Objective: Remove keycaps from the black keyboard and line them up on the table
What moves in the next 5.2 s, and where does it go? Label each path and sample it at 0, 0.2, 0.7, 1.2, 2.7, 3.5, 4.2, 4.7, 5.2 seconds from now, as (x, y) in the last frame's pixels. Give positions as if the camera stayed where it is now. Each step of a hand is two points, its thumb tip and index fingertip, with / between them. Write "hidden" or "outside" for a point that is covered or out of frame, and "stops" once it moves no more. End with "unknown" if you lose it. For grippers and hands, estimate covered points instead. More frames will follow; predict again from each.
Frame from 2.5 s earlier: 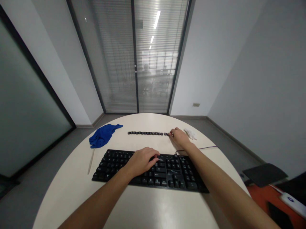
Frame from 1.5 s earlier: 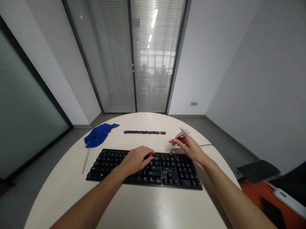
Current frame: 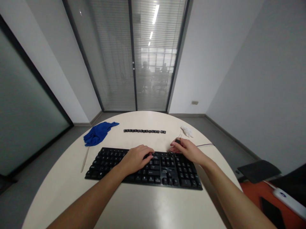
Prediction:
black binder clip: (178, 141) (177, 141) (163, 147) (164, 149) (165, 149) (178, 139) (173, 130) (171, 130) (171, 130)
black keycap: hidden hidden hidden hidden hidden (167, 139) (168, 133) stops
right hand: (172, 143)/(173, 148) (171, 141)/(170, 145) (156, 147)/(154, 146) (157, 150)/(154, 153) (161, 149)/(157, 150) (169, 139)/(170, 140) (170, 132)/(171, 133) (169, 131)/(170, 132) (168, 130)/(170, 134)

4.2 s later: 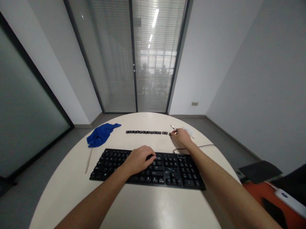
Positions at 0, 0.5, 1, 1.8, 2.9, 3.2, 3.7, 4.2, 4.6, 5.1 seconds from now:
black keyboard: (147, 170) (147, 170) (147, 170) (157, 169) (178, 168) (178, 168) (179, 167) (184, 169) stops
black binder clip: (175, 131) (173, 131) (173, 131) (173, 152) (141, 143) (134, 139) (122, 145) (124, 146) (130, 149) (129, 149)
left hand: (155, 157)/(155, 157) (155, 157)/(155, 158) (155, 157)/(155, 157) (150, 153)/(153, 150) (140, 145)/(145, 143) (131, 135)/(132, 137) (129, 146)/(129, 145) (129, 149)/(130, 149) (134, 152)/(136, 152) (133, 153)/(136, 153)
right hand: (172, 133)/(173, 134) (171, 132)/(172, 133) (170, 131)/(172, 135) (173, 152)/(176, 155) (138, 146)/(142, 146) (138, 146)/(138, 149) (136, 158)/(134, 152) (140, 162)/(138, 156) (140, 162)/(136, 156) (138, 156)/(134, 156)

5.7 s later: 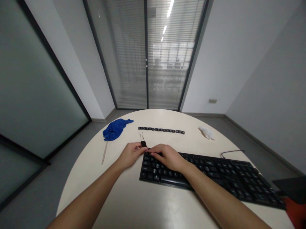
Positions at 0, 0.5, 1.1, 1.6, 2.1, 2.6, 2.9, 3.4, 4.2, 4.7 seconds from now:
black binder clip: (143, 144) (141, 142) (145, 146) (144, 145) (137, 139) (143, 146) (139, 148) (132, 145) (134, 146) (142, 145)
black keycap: hidden hidden hidden hidden (151, 149) (154, 144) (144, 137) (139, 132) stops
left hand: (148, 148)/(149, 151) (147, 146)/(148, 146) (150, 148)/(152, 149) (150, 147)/(151, 148) (144, 142)/(144, 140) (146, 151)/(146, 150) (141, 152)/(143, 152) (136, 148)/(136, 150) (137, 149)/(137, 151) (147, 148)/(148, 151)
right hand: (152, 154)/(145, 153) (151, 156)/(148, 150) (151, 153)/(151, 148) (152, 154)/(151, 147) (152, 150)/(152, 147) (155, 144)/(154, 143) (146, 138)/(146, 138) (140, 132)/(140, 132) (138, 130)/(140, 130) (158, 151)/(156, 152)

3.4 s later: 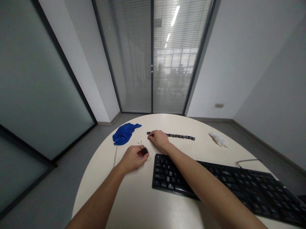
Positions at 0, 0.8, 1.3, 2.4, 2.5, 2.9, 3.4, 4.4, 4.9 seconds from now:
black binder clip: (144, 151) (145, 152) (155, 152) (159, 151) (159, 151) (162, 158) (159, 155) (160, 153) (157, 150)
left hand: (147, 154)/(148, 156) (148, 155)/(149, 157) (160, 155)/(161, 157) (163, 155)/(162, 160) (163, 156)/(162, 161) (165, 162)/(165, 165) (164, 159)/(165, 162) (164, 157)/(164, 161) (164, 155)/(164, 156)
right hand: (149, 137)/(149, 137) (148, 135)/(149, 135) (171, 158)/(169, 159) (172, 170)/(167, 160) (171, 170)/(167, 161) (171, 170)/(167, 161) (172, 171)/(165, 163) (172, 172)/(163, 163) (172, 168)/(166, 161)

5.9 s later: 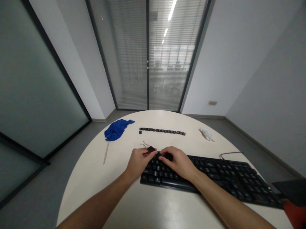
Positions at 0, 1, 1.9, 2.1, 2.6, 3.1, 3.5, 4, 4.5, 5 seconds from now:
black binder clip: (151, 149) (148, 146) (141, 151) (138, 148) (138, 149) (138, 149) (138, 150) (138, 149) (139, 148) (145, 150)
black keycap: hidden (158, 157) (150, 139) (147, 137) (143, 133) stops
left hand: (157, 152)/(158, 151) (153, 149)/(153, 152) (145, 154)/(147, 153) (143, 151)/(144, 150) (143, 152)/(144, 151) (143, 152)/(144, 152) (143, 152)/(144, 152) (143, 153)/(144, 152) (144, 152)/(144, 147) (152, 153)/(151, 150)
right hand: (160, 158)/(160, 154) (161, 160)/(157, 162) (152, 140)/(151, 139) (148, 136)/(147, 136) (144, 131)/(144, 132) (143, 131)/(144, 130) (141, 133)/(144, 130) (141, 132)/(144, 130) (145, 133)/(147, 132) (158, 155)/(154, 152)

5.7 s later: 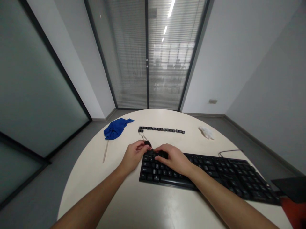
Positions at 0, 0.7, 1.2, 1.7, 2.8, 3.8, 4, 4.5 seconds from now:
black binder clip: (147, 144) (151, 147) (150, 147) (147, 145) (149, 147) (141, 144) (142, 147) (140, 146)
black keycap: hidden hidden hidden hidden (157, 153) (160, 149) (158, 146) (148, 133)
left hand: (149, 146)/(150, 147) (153, 150)/(152, 152) (152, 149)/(151, 151) (151, 147)/(150, 147) (155, 148)/(151, 149) (146, 146)/(143, 147) (146, 149)/(144, 149) (143, 148)/(140, 148)
right hand: (156, 158)/(153, 151) (160, 180)/(157, 149) (161, 163)/(154, 152) (160, 159)/(156, 152) (160, 159)/(156, 154) (162, 151)/(160, 148) (160, 147)/(158, 145) (149, 135)/(148, 133)

